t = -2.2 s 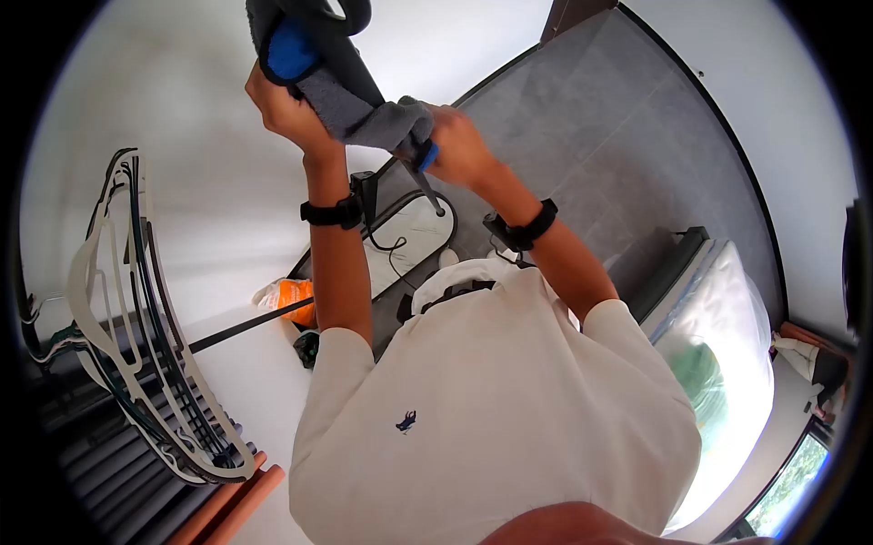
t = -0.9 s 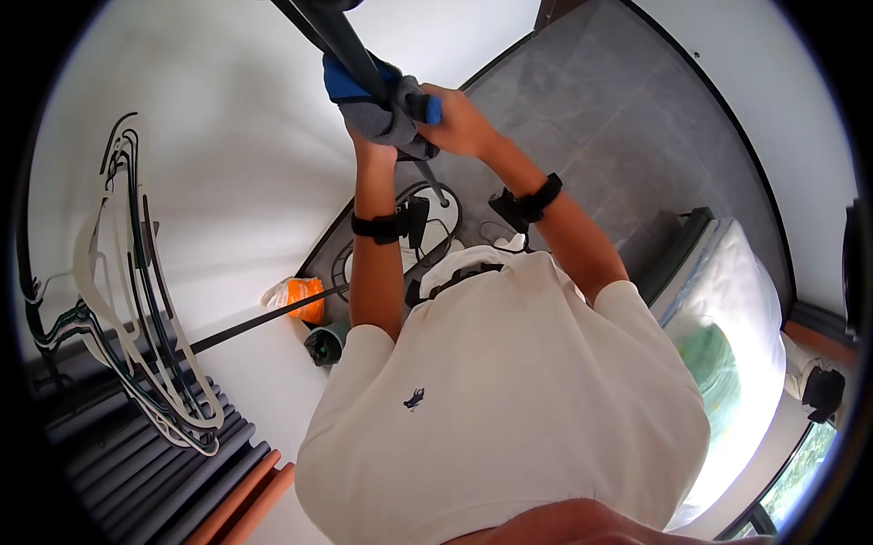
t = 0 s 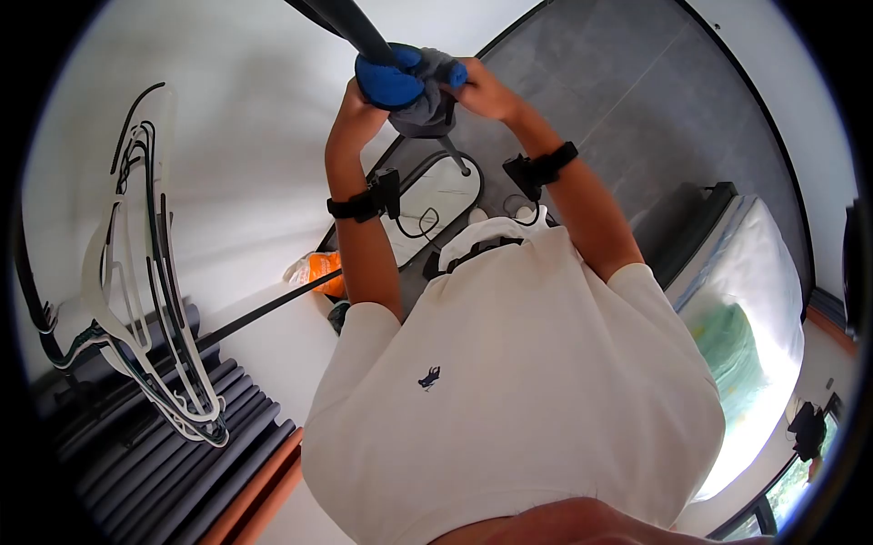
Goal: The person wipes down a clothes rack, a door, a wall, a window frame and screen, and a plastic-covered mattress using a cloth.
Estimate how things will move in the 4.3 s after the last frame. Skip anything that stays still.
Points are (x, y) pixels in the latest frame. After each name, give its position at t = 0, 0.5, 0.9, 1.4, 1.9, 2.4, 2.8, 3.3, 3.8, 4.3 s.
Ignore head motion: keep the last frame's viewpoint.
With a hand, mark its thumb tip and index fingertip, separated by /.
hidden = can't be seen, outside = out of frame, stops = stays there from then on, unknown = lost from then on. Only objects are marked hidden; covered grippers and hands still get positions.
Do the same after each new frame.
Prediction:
blue and gray cleaning cloth: (412, 87) (409, 79) (435, 96) (446, 130) (465, 131) outside outside hidden hidden hidden
left hand: (406, 81)/(409, 63) (417, 62)/(400, 53) (442, 74)/(428, 77) (440, 111)/(422, 106) (418, 140)/(414, 156) outside outside unknown
right hand: (431, 86)/(422, 80) (423, 82)/(421, 72) (442, 111)/(437, 106) (447, 157)/(442, 121) (493, 119)/(498, 116) outside outside unknown

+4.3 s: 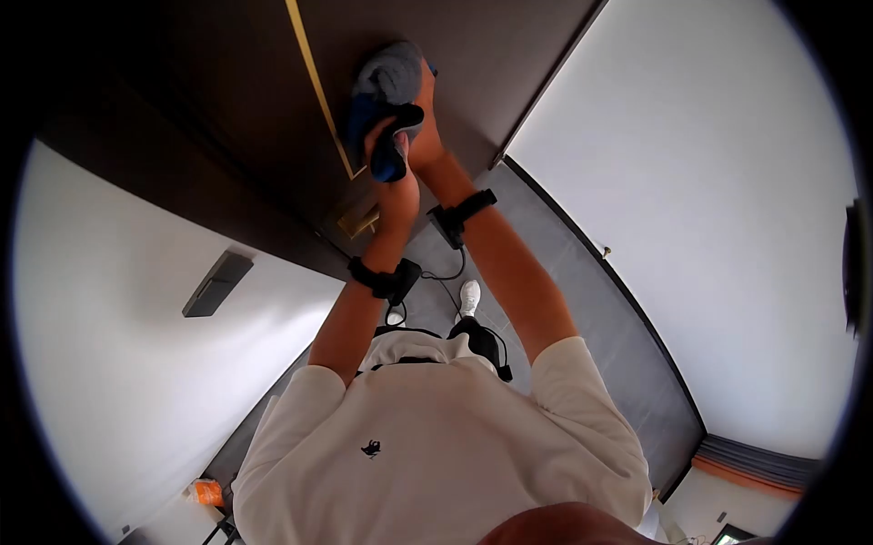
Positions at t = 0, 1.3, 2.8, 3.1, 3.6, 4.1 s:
blue and gray cleaning cloth: (387, 102) (551, 25) outside outside (579, 36) (568, 31)
left hand: (401, 133)/(393, 118) (586, 47)/(569, 21) (602, 12)/outside outside (590, 48)/(576, 28) (558, 40)/(552, 34)
right hand: (377, 112)/(394, 66) (555, 58)/(559, 35) (615, 10)/outside (606, 6)/outside (580, 45)/(578, 30) (584, 38)/(574, 24)

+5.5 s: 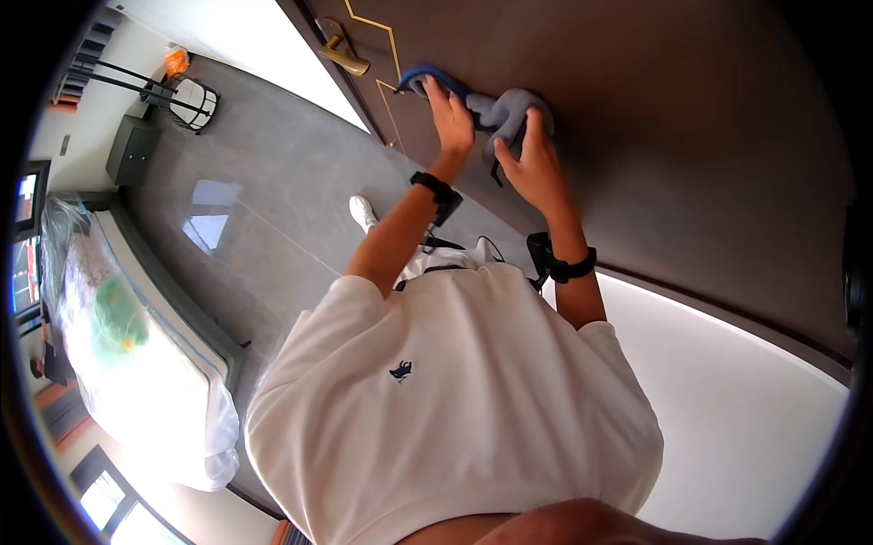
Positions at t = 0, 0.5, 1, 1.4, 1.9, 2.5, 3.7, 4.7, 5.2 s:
blue and gray cleaning cloth: (484, 109) (485, 73) (475, 79) (524, 65) (475, 126) (412, 86) (684, 276) (762, 310) (685, 295)
left hand: (453, 82)/(429, 62) (476, 63)/(457, 29) (457, 78)/(444, 54) (489, 130)/(511, 106) (465, 141)/(449, 113) (413, 112)/(414, 95) (641, 259)/(634, 266) (708, 308)/(718, 280) (672, 293)/(679, 269)
right hand: (505, 134)/(536, 95) (509, 107)/(520, 68) (509, 108)/(500, 72) (553, 13)/outside (489, 138)/(494, 132) (400, 102)/(408, 76) (705, 307)/(710, 296) (768, 329)/(773, 332) (687, 302)/(699, 308)

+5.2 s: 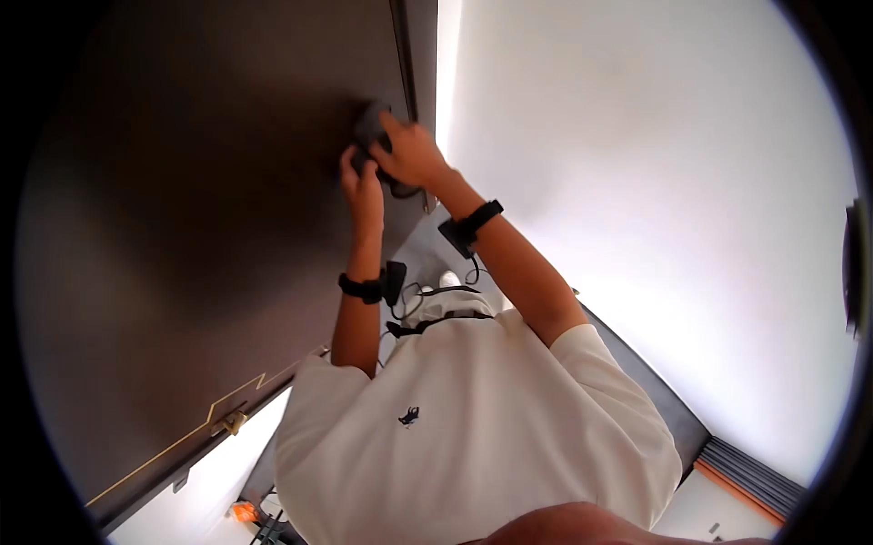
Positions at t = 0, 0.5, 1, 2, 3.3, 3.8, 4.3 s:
blue and gray cleaning cloth: (371, 136) (411, 6) (487, 20) (623, 70) (538, 152) (563, 154) (654, 170)
left hand: (369, 155)/(352, 142) (424, 59)/(412, 30) (508, 45)/(508, 17) (660, 111)/(678, 104) (534, 144)/(507, 102) (559, 173)/(572, 156) (640, 176)/(654, 154)
right hand: (370, 141)/(380, 117) (429, 38)/(448, 17) (510, 59)/(532, 35) (574, 153)/(630, 121) (565, 183)/(547, 178) (585, 173)/(566, 186) (675, 201)/(655, 218)

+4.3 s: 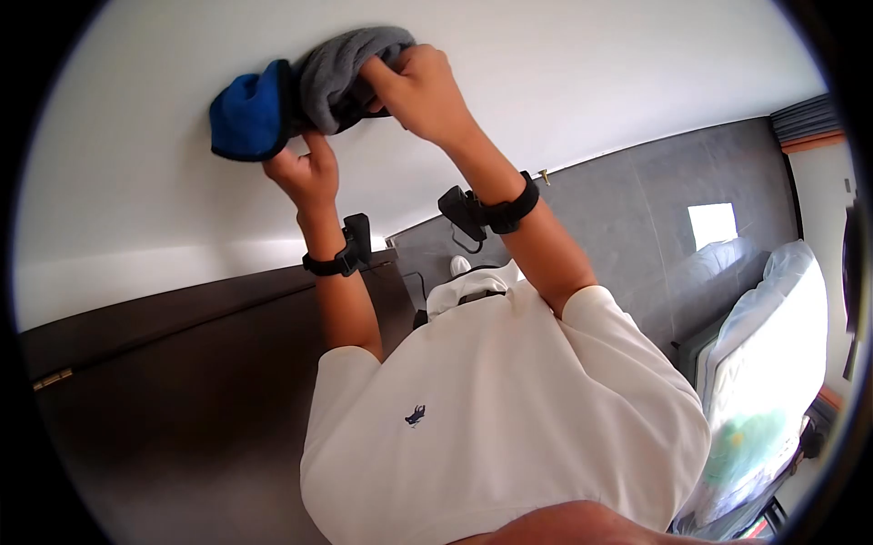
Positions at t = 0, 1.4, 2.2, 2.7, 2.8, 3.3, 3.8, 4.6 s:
blue and gray cleaning cloth: (311, 93) (537, 22) (513, 59) (478, 47) (495, 3) outside (647, 28) (750, 19)
left hand: (315, 112)/(289, 90) (546, 84)/(535, 67) (505, 58)/(520, 55) (443, 72)/(424, 59) (463, 18)/(432, 4) outside (652, 50)/(640, 8) (748, 35)/(749, 18)
right hand: (368, 65)/(391, 95) (536, 18)/(547, 10) (532, 53)/(555, 60) (529, 13)/(539, 2) outside outside/(634, 11) (648, 22)/(646, 27) (738, 36)/(745, 21)

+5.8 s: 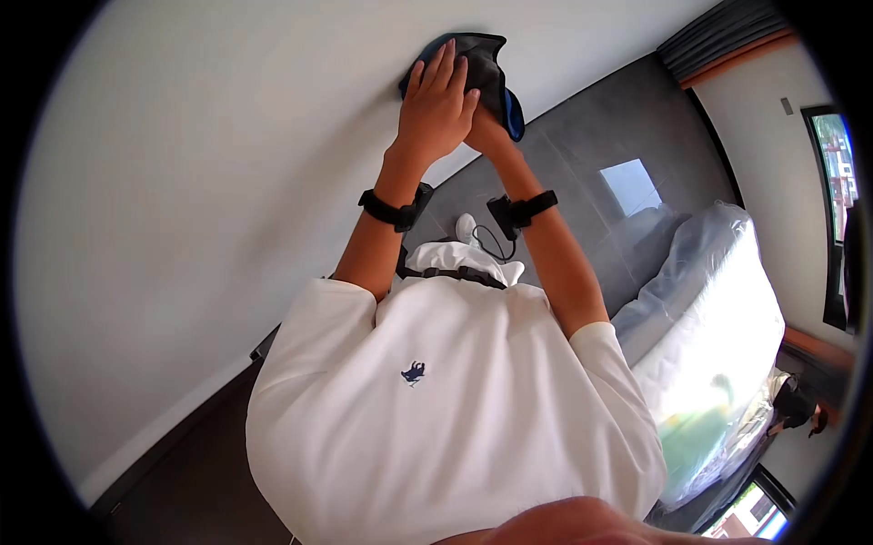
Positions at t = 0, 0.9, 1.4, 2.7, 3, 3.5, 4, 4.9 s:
blue and gray cleaning cloth: (475, 75) (418, 107) (383, 56) (460, 27) (451, 102) (463, 54) outside (634, 7)
left hand: (484, 78)/(471, 45) (432, 162)/(391, 121) (381, 106)/(379, 74) (463, 103)/(476, 63) (430, 141)/(422, 106) (417, 79)/(389, 52) (493, 12)/(481, 1) (618, 13)/outside
right hand: (446, 94)/(450, 70) (403, 114)/(399, 114) (382, 58)/(389, 66) (468, 27)/(481, 49) (448, 91)/(449, 83) (480, 9)/(474, 39) (510, 2)/outside (650, 3)/outside

